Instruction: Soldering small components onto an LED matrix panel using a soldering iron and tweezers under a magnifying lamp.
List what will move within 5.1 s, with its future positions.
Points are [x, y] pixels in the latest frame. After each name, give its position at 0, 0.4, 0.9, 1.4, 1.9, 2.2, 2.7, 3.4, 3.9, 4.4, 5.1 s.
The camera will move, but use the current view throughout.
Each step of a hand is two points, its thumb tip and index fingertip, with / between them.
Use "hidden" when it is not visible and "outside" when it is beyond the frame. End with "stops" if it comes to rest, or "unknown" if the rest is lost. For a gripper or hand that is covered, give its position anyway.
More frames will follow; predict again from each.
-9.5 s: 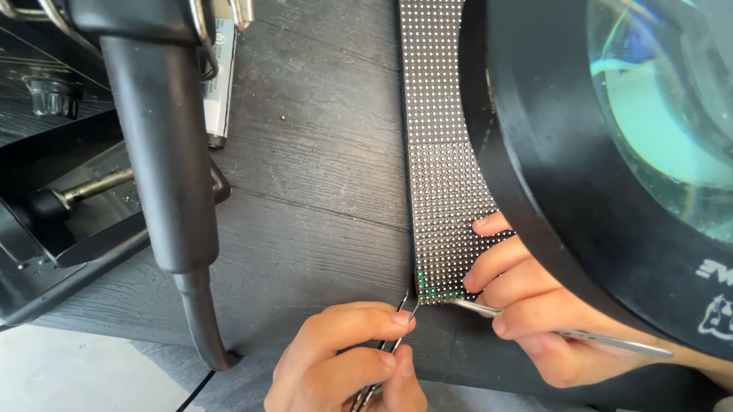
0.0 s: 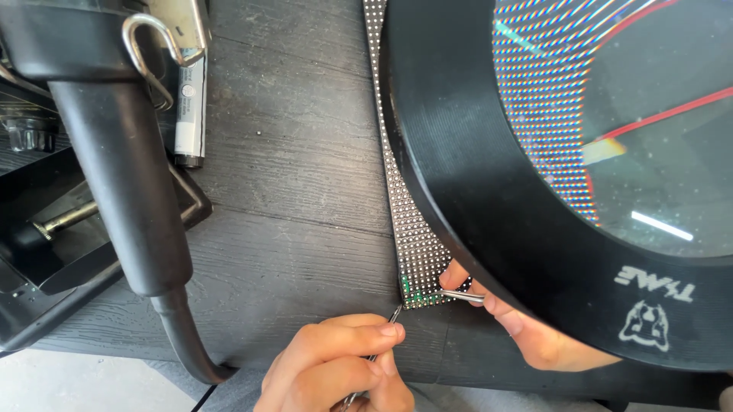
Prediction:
black curved tweezers: [369, 364] [368, 362] [361, 371] [326, 363] [307, 401] outside outside outside [391, 392] [381, 383] hidden
silver curved tweezers: hidden hidden hidden [502, 304] [551, 349] outside outside [710, 369] [692, 350] [682, 337] [619, 306]
left hand: [380, 340]/[374, 377] [381, 337]/[374, 377] [377, 343]/[373, 381] [351, 349]/[303, 355] outside/[333, 329] outside/[346, 347] outside/[361, 336] [381, 374]/[387, 379] [412, 357]/[406, 370] [389, 357]/[381, 347] [402, 306]/[399, 310]

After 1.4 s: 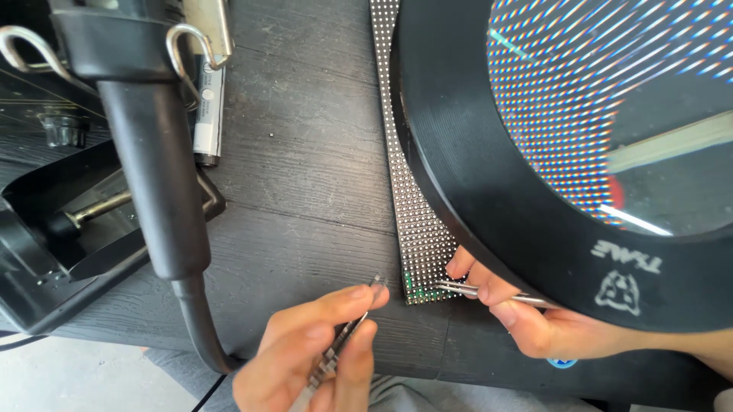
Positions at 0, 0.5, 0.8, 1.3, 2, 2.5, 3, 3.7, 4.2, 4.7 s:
black curved tweezers: [340, 340] [324, 373] [331, 388] [348, 393] [378, 390] [400, 370] [391, 358] hidden hidden [343, 274]
silver curved tweezers: [504, 296] [549, 331] outside outside [705, 364] [689, 347] [679, 335] [618, 307] [665, 346] outside
left hand: [363, 330]/[320, 331] [346, 385]/[347, 310] [354, 394]/[359, 326] [366, 388]/[372, 316] [391, 351]/[396, 360] [420, 337]/[413, 352] [400, 333]/[391, 327] [409, 295]/[406, 298] [331, 263]/[337, 276] outside
right hand: [502, 307]/[468, 283] [506, 334]/[494, 325] outside outside [651, 370]/[719, 368] [643, 360]/[705, 347] [628, 344]/[695, 334] [606, 325]/[634, 317] [653, 338]/[636, 341] outside

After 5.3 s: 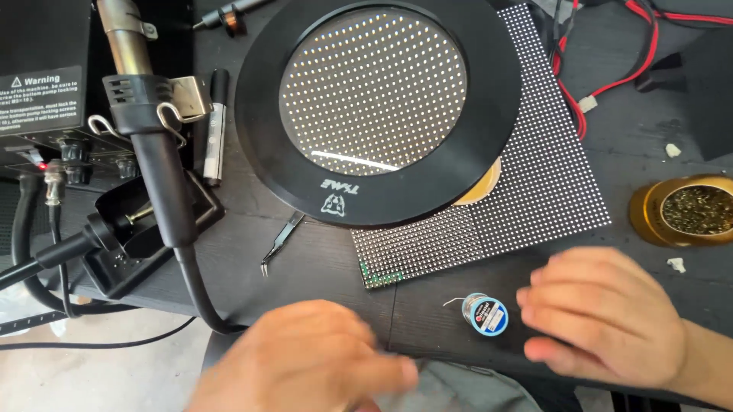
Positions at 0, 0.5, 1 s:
silver curved tweezers: [431, 316] [341, 279] hidden
left hand: [371, 407]/[402, 381] [346, 287]/[349, 268] [321, 270]/[296, 272]
right hand: [531, 355]/[527, 314] [506, 294]/[507, 256] [503, 288]/[504, 248]

